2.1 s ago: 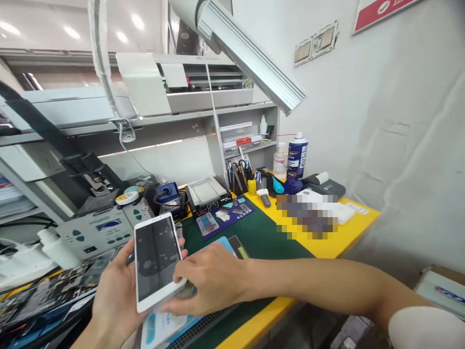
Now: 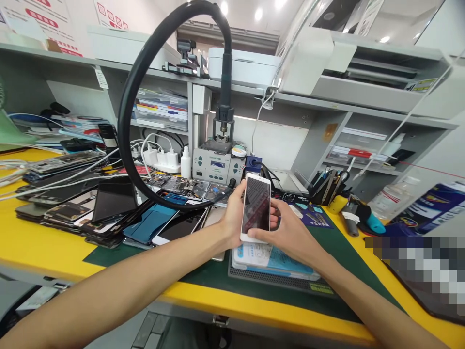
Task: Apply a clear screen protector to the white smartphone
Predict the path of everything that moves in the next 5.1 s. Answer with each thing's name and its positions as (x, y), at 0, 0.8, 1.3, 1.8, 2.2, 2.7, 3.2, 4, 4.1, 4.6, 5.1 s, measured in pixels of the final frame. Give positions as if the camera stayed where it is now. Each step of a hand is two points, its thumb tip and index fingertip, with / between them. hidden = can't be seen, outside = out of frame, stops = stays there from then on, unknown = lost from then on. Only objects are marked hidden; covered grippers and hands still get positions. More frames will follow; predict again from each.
right hand: (249, 232)/(261, 205) (242, 205)/(253, 200) (248, 226)/(256, 207) (264, 230)/(276, 224) (250, 223)/(259, 213) (244, 237)/(255, 207) (258, 242)/(264, 219) (257, 216)/(265, 218) (252, 226)/(260, 216) (265, 229)/(275, 225) (257, 224)/(264, 219)

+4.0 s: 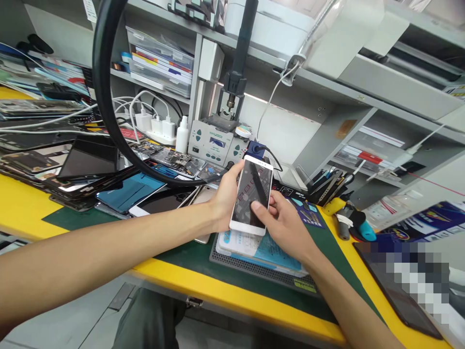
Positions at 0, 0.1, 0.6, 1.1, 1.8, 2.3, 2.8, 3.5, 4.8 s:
left hand: (248, 163)/(274, 181) (249, 163)/(275, 182) (249, 164)/(280, 185) (251, 165)/(281, 186) (252, 164)/(281, 184) (253, 165)/(283, 186) stops
right hand: (252, 203)/(260, 207) (245, 212)/(255, 203) (260, 217)/(270, 215) (251, 210)/(259, 207) (251, 211)/(265, 213) (256, 214)/(269, 213) (252, 215)/(269, 216) (258, 218)/(264, 213) (259, 219)/(267, 214)

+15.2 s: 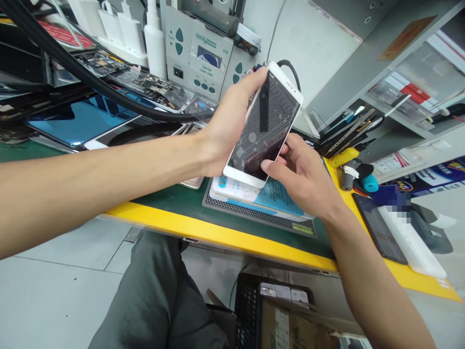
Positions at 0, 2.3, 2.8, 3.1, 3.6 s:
left hand: (270, 73)/(302, 112) (274, 74)/(301, 104) (263, 84)/(280, 122) (273, 72)/(303, 106) (272, 82)/(312, 109)
right hand: (263, 164)/(282, 162) (260, 164)/(284, 162) (262, 162)/(284, 163) (258, 162)/(281, 162) (271, 151)/(277, 148)

